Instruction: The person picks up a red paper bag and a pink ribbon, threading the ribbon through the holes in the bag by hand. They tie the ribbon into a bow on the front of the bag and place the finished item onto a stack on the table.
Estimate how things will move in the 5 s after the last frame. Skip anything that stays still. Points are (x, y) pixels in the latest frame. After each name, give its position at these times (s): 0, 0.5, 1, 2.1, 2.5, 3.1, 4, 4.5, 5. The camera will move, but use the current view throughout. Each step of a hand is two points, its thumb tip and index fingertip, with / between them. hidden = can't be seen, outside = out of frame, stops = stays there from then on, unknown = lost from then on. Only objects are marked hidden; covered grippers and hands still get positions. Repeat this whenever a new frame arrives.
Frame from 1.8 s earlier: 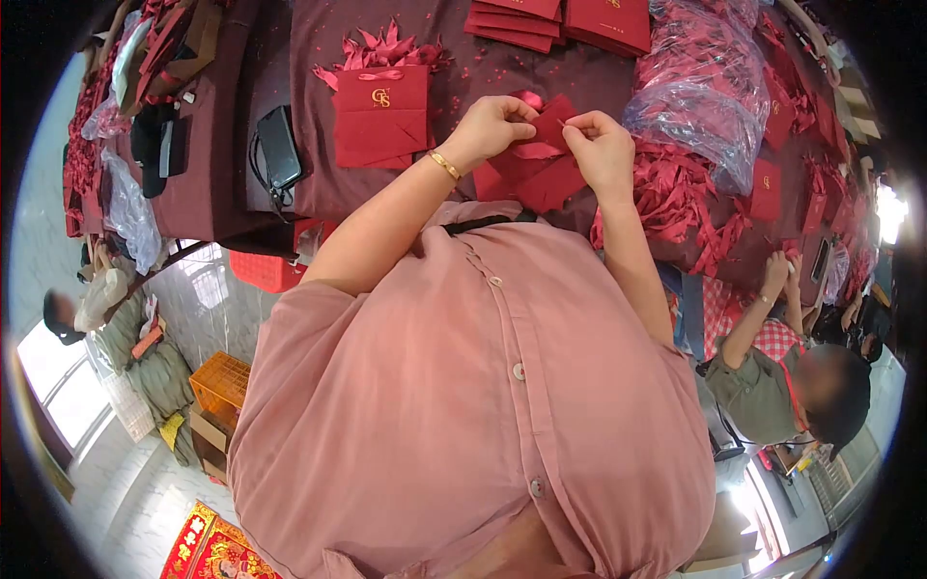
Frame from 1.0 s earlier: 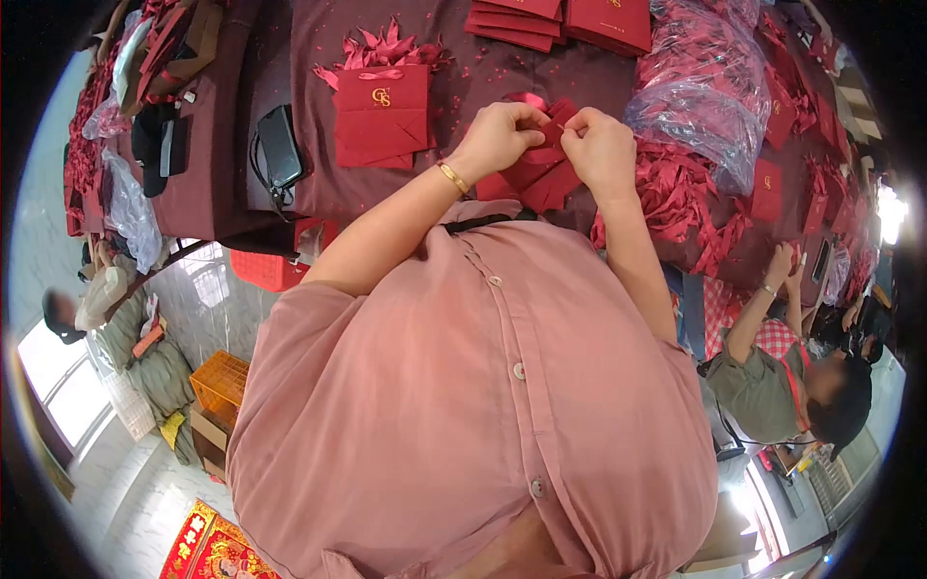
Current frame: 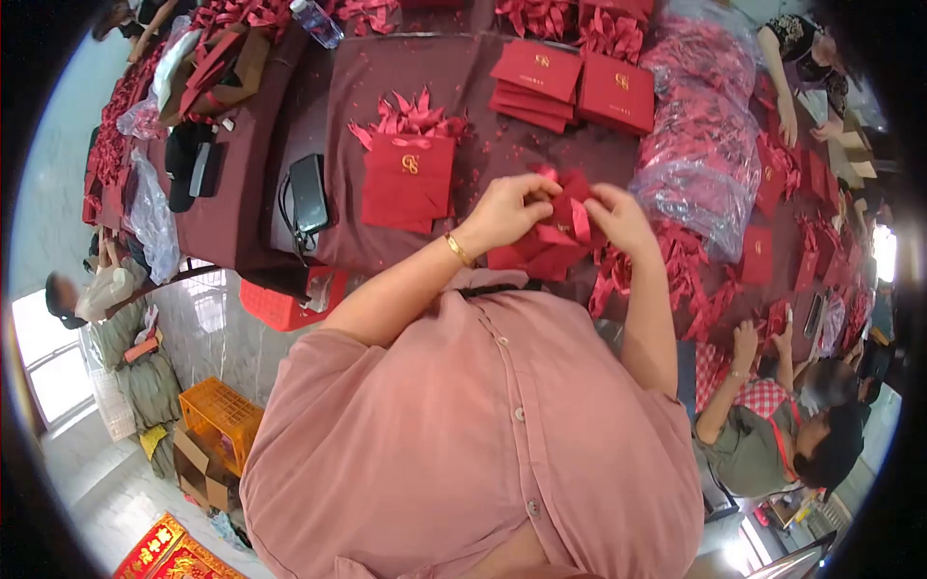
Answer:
red paper bag with gold logo: (558, 224) (544, 240) (565, 239) (558, 244) (565, 243) (418, 177) (411, 194) stops
pink satin ribbon: (571, 224) (546, 264) (552, 249) (553, 246) (517, 201) (418, 142) (415, 164) stops
red paper bag with gold logo: (513, 258) (513, 258) (513, 258) (513, 258) (513, 258) (513, 258) (536, 249) (540, 186) (551, 239)
pink satin ribbon: hidden hidden hidden hidden hidden (593, 239) (617, 217) (602, 219) (541, 205)
left hand: (546, 206)/(554, 191) (518, 229)/(516, 228) (523, 218)/(536, 207) (546, 195)/(536, 194) (491, 153)/(490, 153) (392, 156)/(365, 120) (509, 226)/(512, 213) (509, 179)/(505, 170) (519, 193)/(520, 190)
right hand: (588, 199)/(587, 192) (566, 228)/(568, 223) (590, 214)/(585, 214) (580, 217)/(577, 216) (590, 216)/(585, 215) (596, 210)/(590, 211) (586, 215)/(589, 216) (621, 202)/(621, 198) (548, 208)/(549, 204)

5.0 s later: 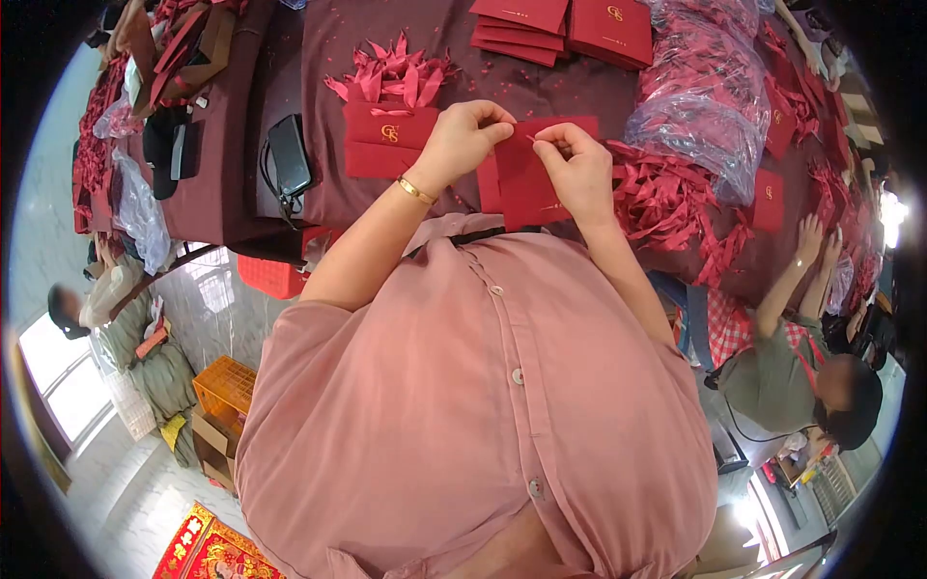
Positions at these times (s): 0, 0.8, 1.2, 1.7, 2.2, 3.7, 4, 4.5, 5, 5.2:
red paper bag with gold logo: (543, 171) (541, 175) (539, 172) (530, 171) (528, 150) (537, 163) (539, 165) (544, 169) (553, 155) (553, 155)
pink satin ribbon: (533, 139) (532, 139) (530, 141) (546, 155) (542, 146) (580, 155) (574, 170) (561, 178) (541, 156) (541, 156)
left hand: (508, 127)/(509, 124) (514, 131)/(513, 127) (510, 137)/(512, 134) (509, 138)/(510, 133) (489, 128)/(492, 123) (497, 142)/(487, 138) (530, 137)/(519, 124) (531, 143)/(533, 134) (531, 126)/(537, 118) (532, 126)/(536, 118)
right hand: (540, 141)/(541, 137) (540, 139)/(542, 134) (533, 141)/(532, 139) (527, 145)/(534, 146) (590, 137)/(591, 159) (697, 136)/(713, 129) (625, 135)/(621, 123) (578, 144)/(577, 131) (576, 128)/(577, 122) (573, 125)/(576, 121)

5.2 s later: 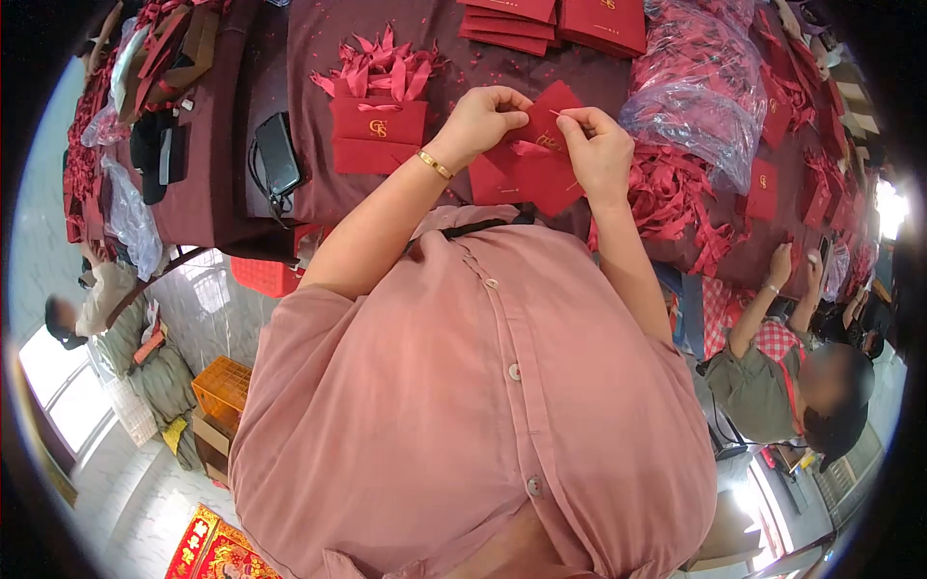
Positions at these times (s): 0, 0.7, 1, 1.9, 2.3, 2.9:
red paper bag with gold logo: (546, 148) (544, 141) (540, 141) (535, 162) (523, 173) (551, 161)
pink satin ribbon: (533, 148) (531, 160) (541, 172) (555, 163) (533, 208) (548, 184)
left hand: (523, 117)/(527, 108) (529, 129)/(535, 115) (529, 134)/(536, 125) (529, 120)/(542, 111) (499, 126)/(495, 128) (507, 145)/(519, 138)
right hand: (566, 116)/(569, 111) (563, 116)/(569, 116) (555, 123)/(559, 124) (559, 130)/(553, 126) (543, 143)/(548, 137) (576, 133)/(571, 131)

